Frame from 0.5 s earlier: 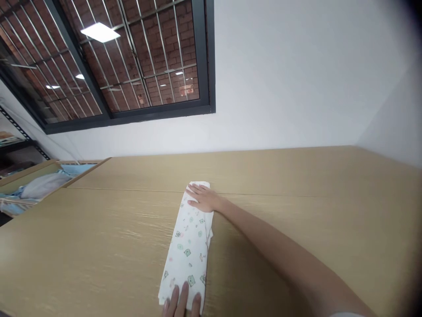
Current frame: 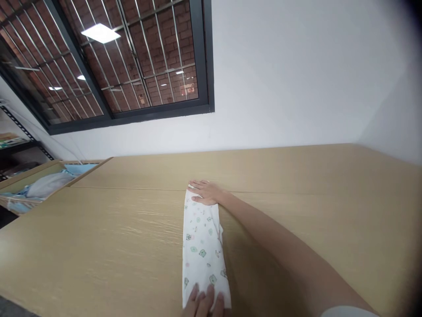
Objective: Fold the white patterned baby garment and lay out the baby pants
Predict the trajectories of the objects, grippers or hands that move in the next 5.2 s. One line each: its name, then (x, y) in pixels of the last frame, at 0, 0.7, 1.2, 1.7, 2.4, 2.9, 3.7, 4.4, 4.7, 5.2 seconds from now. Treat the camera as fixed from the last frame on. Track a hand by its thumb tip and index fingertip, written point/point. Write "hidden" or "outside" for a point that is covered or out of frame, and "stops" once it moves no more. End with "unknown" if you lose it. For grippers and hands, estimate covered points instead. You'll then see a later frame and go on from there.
white patterned baby pants: (203, 247) (209, 240) (210, 241) (218, 256) (214, 227) (210, 220) (210, 228) (207, 213) (206, 206) (212, 203)
right hand: (192, 199)/(187, 189) outside/(225, 292) (231, 301)/(226, 305) (248, 300)/(242, 301) (213, 192)/(208, 190) (197, 261)/(182, 251) (204, 209)/(196, 196) (221, 215)/(220, 218) (215, 196)/(217, 202) (217, 194)/(215, 190)

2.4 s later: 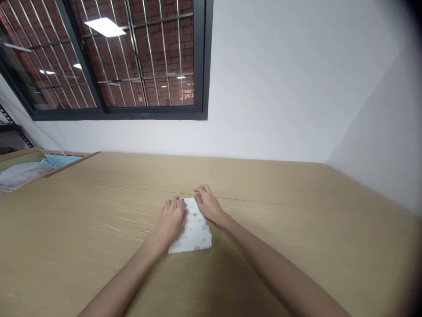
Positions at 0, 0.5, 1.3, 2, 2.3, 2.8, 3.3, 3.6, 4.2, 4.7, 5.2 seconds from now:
white patterned baby pants: (193, 228) (190, 221) (188, 229) (187, 214) (187, 208) (194, 206) (188, 202) (187, 206) (189, 206) (190, 202) (194, 215)
left hand: (184, 211)/(185, 207) (194, 276)/(188, 265) (179, 255)/(182, 255) (180, 229)/(177, 226) (176, 203)/(176, 205) (187, 208)/(184, 195) (191, 222)/(189, 201) (193, 223)/(182, 201) (183, 217)/(182, 199) (178, 207)/(183, 202) (186, 218)/(183, 212)
right hand: (195, 195)/(192, 193) (171, 259)/(158, 248) (185, 210)/(180, 197) (200, 216)/(199, 220) (198, 198)/(199, 204) (200, 197)/(198, 193) (186, 215)/(183, 199) (188, 215)/(188, 197) (197, 213)/(190, 197) (201, 205)/(193, 195) (199, 196)/(200, 188)

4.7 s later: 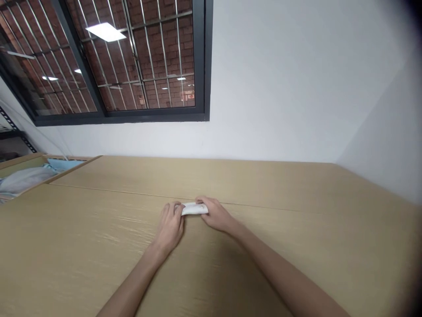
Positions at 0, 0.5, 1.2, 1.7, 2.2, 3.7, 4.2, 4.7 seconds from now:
white patterned baby pants: (193, 209) (197, 223) (196, 220) (198, 221) (198, 221) hidden hidden hidden
white patterned baby pants: hidden hidden hidden hidden hidden hidden outside (175, 286)
left hand: (180, 215)/(186, 209) (189, 227)/(185, 220) (213, 251)/(205, 232) (196, 230)/(196, 228) (190, 224)/(187, 228) unknown
right hand: (204, 212)/(195, 202) (202, 202)/(203, 194) (192, 226)/(182, 220) (202, 210)/(198, 196) (201, 215)/(201, 208) unknown

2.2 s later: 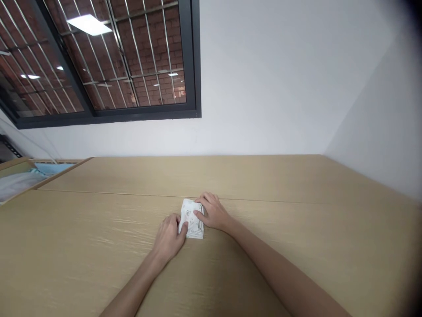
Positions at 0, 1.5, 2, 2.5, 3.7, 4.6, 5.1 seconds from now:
white patterned baby pants: hidden hidden outside (168, 283) (191, 232) (190, 233) (192, 235)

